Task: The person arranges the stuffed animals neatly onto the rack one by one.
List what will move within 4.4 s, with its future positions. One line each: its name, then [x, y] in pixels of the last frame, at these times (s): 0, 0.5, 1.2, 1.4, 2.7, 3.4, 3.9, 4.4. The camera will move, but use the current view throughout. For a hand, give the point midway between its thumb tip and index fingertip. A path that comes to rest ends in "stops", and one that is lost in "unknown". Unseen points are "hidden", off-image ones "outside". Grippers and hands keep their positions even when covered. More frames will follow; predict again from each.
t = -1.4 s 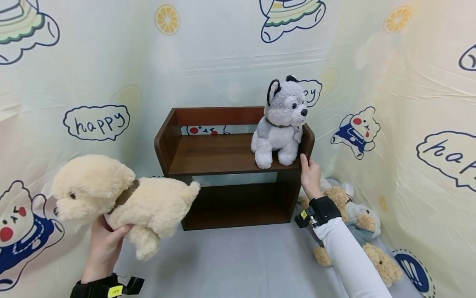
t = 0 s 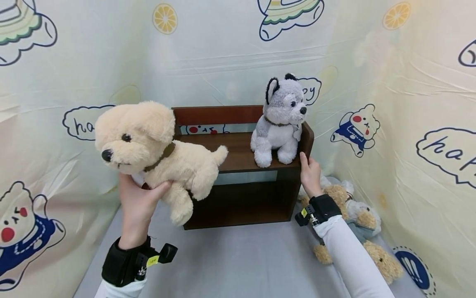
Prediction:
cream plush puppy: [159, 157] [170, 144] [182, 132] [185, 131] [198, 129] [203, 128] [201, 126] [200, 124]
left hand: [148, 165] [155, 154] [173, 141] [176, 139] [192, 135] [195, 142] [195, 140] [194, 137]

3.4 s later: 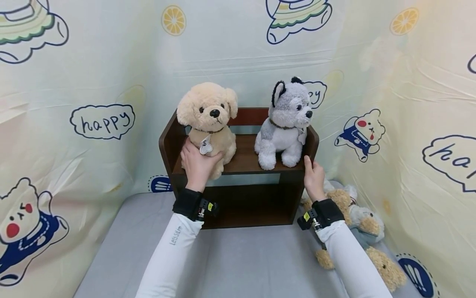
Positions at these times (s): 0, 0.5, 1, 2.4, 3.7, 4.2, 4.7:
left hand: [200, 143] [200, 141] [199, 137] [198, 162] [159, 185] [162, 177] [162, 170]

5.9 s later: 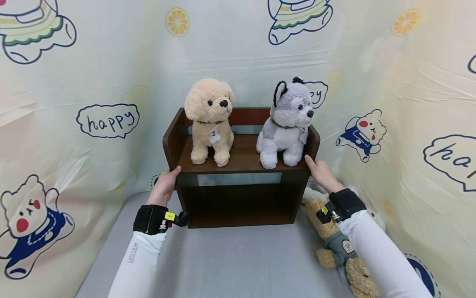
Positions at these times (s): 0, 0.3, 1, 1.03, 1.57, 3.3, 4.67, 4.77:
right hand: [302, 164] [301, 168] [302, 177] [303, 178] [313, 195] [349, 235] unknown

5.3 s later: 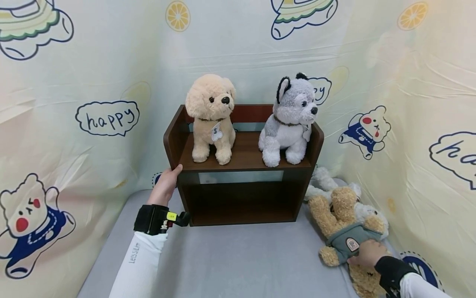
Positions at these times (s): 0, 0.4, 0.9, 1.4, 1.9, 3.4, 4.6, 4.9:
brown teddy bear in green shirt: [353, 243] [353, 242] [353, 242] [352, 243] [352, 244] [343, 245] [329, 236] [325, 234]
right hand: [352, 258] [350, 260] [352, 258] [355, 255] [358, 252] [334, 228] [340, 215] [342, 229]

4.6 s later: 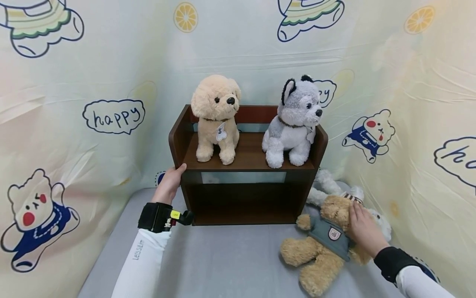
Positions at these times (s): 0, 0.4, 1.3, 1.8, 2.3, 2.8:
right hand: [342, 218] [345, 232] [336, 220] [334, 225] [333, 227] [334, 231]

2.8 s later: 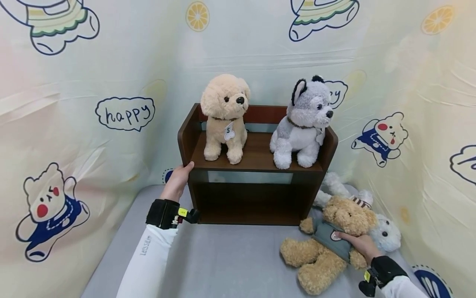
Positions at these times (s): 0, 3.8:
brown teddy bear in green shirt: [332, 238] [290, 203]
right hand: [341, 235] [301, 199]

